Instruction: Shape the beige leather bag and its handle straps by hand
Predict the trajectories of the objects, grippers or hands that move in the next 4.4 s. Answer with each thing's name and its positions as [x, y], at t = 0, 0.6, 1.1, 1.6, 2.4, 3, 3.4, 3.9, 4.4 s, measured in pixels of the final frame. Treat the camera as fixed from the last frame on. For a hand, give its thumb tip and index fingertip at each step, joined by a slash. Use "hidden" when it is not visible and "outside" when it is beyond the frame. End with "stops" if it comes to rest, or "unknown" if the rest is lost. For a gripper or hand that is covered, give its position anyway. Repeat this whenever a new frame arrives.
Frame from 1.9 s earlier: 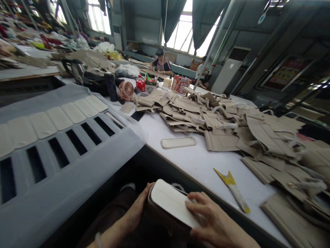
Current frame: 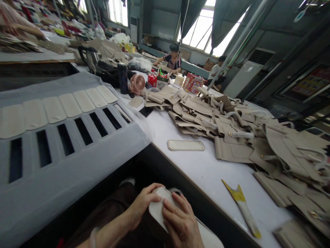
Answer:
beige leather bag: [180, 224] [178, 221] [177, 217] [178, 219] [186, 224] [188, 223] [187, 226] [187, 229] [188, 230]
left hand: [159, 199]/[165, 189] [160, 198]/[164, 186] [160, 197]/[163, 184] [161, 199]/[163, 183] [160, 205]/[163, 182] [158, 207]/[164, 182] [155, 189]/[161, 186] [155, 185]/[164, 186] [155, 190]/[162, 187]
right hand: [167, 220]/[160, 211] [175, 199]/[173, 202] [175, 193]/[179, 202] [174, 203]/[168, 199] [165, 213]/[156, 205] [164, 213]/[156, 204] [160, 211]/[157, 202] [160, 212]/[157, 202] [163, 212]/[158, 200]

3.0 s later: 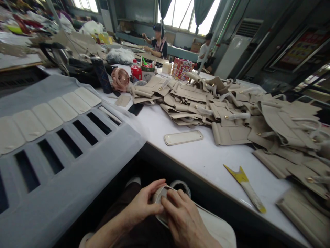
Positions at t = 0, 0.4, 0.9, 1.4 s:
left hand: [163, 210]/[166, 182] [158, 192]/[164, 186] [158, 187]/[167, 185] [158, 191]/[165, 186]

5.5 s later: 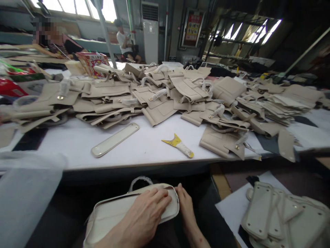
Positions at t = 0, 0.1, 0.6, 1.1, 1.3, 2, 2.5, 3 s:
beige leather bag: [131, 215] [132, 215] [125, 213] [125, 211] [125, 210] [130, 212] stops
left hand: [163, 210]/[174, 204] [162, 211]/[173, 206] [160, 211]/[167, 207] [161, 210]/[166, 207] [161, 210]/[167, 208] [121, 200]/[126, 188] [141, 199]/[143, 189] [147, 201]/[147, 189]

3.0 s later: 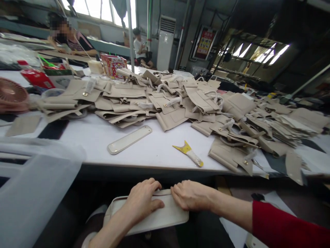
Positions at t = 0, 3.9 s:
beige leather bag: [147, 212] [134, 224]
right hand: [178, 194]/[177, 196] [112, 206]/[108, 204]

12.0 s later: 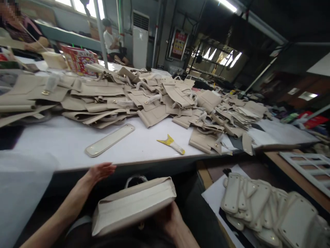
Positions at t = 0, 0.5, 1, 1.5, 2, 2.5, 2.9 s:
beige leather bag: [135, 208] [147, 201] [152, 191] [150, 196] [148, 202] [149, 200] [149, 197]
yellow notched scraper tool: [172, 144] [172, 144] [172, 144] [173, 144] [184, 219] [179, 215] [173, 211]

